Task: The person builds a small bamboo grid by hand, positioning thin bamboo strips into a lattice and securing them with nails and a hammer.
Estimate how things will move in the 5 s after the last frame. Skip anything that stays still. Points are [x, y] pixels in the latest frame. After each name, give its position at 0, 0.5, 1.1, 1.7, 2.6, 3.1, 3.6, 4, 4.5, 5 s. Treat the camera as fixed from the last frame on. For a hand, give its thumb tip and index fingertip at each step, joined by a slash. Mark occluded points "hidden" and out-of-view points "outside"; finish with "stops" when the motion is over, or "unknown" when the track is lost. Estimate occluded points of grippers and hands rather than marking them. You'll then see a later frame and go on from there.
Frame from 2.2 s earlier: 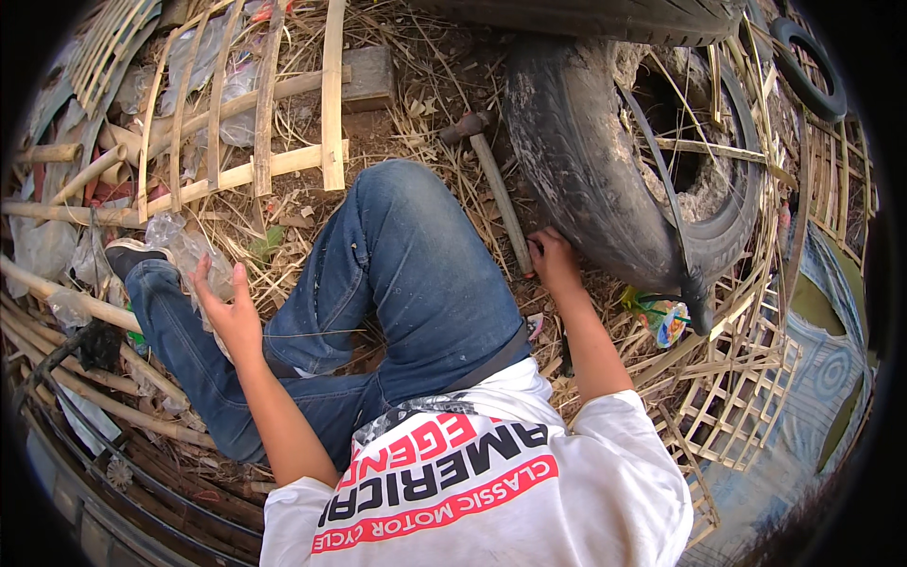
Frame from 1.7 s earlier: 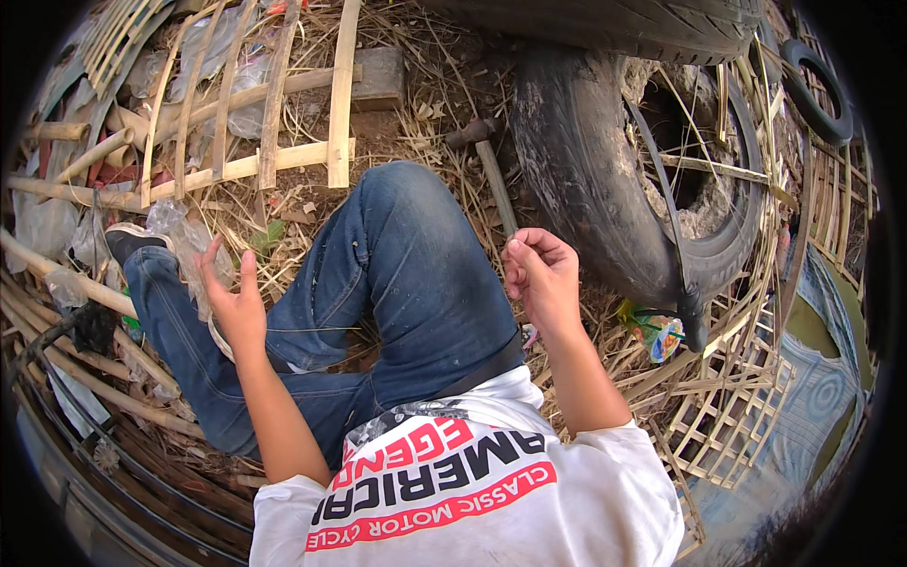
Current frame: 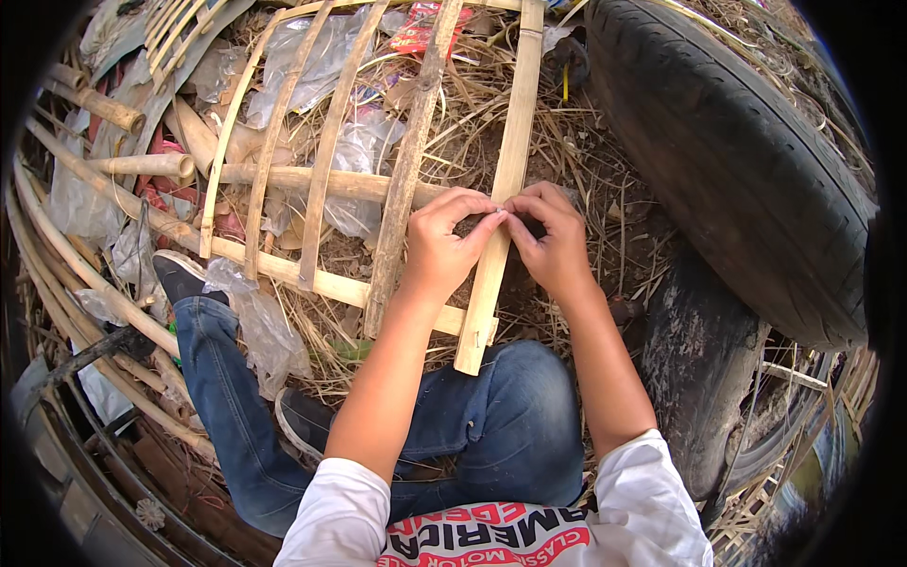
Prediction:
ball-peen hammer with pale handle: [624, 309] [624, 309] [610, 338] [621, 351] [560, 223] [571, 221] [569, 215] [583, 216] [588, 217] [601, 225]
right hand: [508, 219]/[510, 205] [592, 319]/[600, 308] [600, 373]/[623, 349] [604, 383]/[627, 363] [565, 292]/[571, 234] [571, 294]/[581, 240] [567, 291]/[576, 240] [567, 297]/[577, 242] [569, 295]/[577, 242] [583, 308]/[600, 257]

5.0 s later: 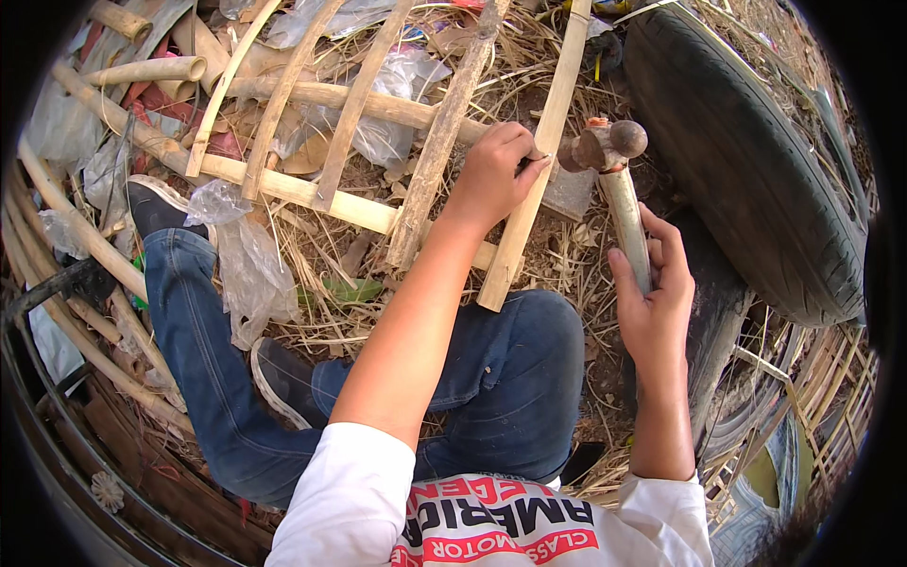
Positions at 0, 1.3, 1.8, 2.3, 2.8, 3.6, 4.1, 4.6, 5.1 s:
ball-peen hammer with pale handle: [619, 191] [599, 183] [619, 187] [601, 192] [622, 190] [589, 177] [586, 179] [609, 184] [633, 180]
left hand: [540, 164]/[532, 156] [550, 180]/[530, 160] [551, 181]/[532, 157] [548, 181]/[530, 158] [553, 180]/[533, 152] stops
right hand: [616, 252]/[635, 209] [599, 232]/[614, 185] [608, 238]/[625, 195] [595, 239]/[608, 195] [605, 236]/[621, 192] [598, 232]/[613, 192] [592, 231]/[603, 192] [598, 232]/[614, 192] [607, 228]/[619, 188]

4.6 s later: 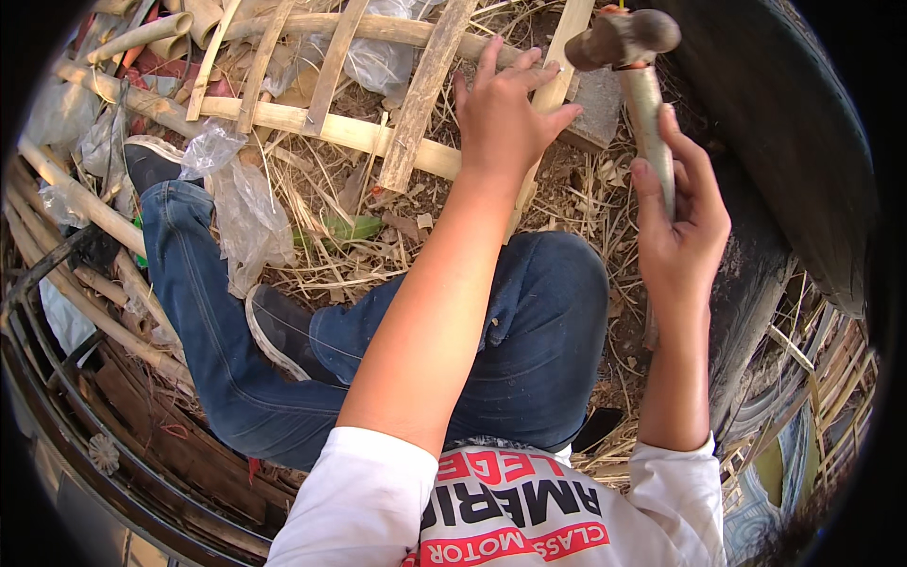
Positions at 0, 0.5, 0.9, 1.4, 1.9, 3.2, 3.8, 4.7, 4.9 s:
ball-peen hammer with pale handle: [642, 99] [669, 98] [625, 105] [639, 97] [640, 94] [627, 88] [598, 84] [697, 179] [664, 234]
small bamboo lattice with five slats: [347, 28] [347, 28] [347, 28] [347, 28] [347, 28] [347, 28] [344, 17] outside outside
left hand: [577, 102]/[551, 62] [577, 109]/[556, 65] [574, 107]/[547, 58] [571, 103]/[540, 61] [578, 109]/[541, 61] [568, 136]/[508, 93] [548, 133]/[514, 116] [556, 116]/[518, 101] [540, 25]/[477, 36]
right hand: [630, 155]/[648, 110] [640, 152]/[654, 106] [628, 159]/[642, 116] [640, 147]/[651, 107] [632, 150]/[645, 104] [633, 138]/[642, 97] [624, 134]/[626, 86] [682, 223]/[705, 184] [652, 267]/[672, 234]

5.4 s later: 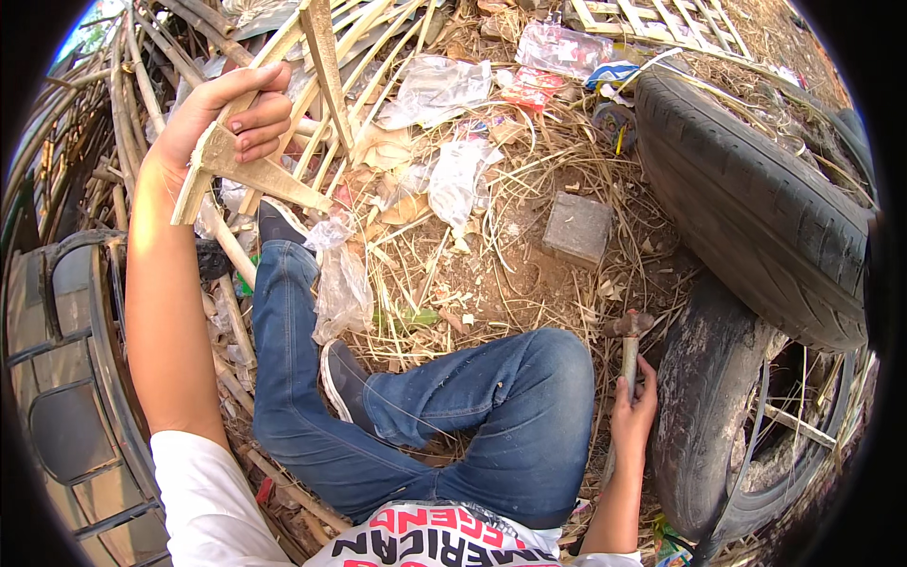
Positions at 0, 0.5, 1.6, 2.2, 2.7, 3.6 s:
small bamboo lattice with five slats: [329, 71] [416, 133] [434, 160] [443, 152] [451, 156] [451, 156]
left hand: [274, 59]/[264, 90] [546, 209]/[517, 217] [546, 268]/[520, 247] [479, 253]/[460, 230] [479, 347]/[456, 293] [718, 449]/[726, 428]
right hand: [624, 379]/[639, 358] [627, 368]/[646, 349] [581, 307]/[604, 281] [543, 271]/[558, 262] [591, 416]/[647, 381] [772, 482]/[817, 460]

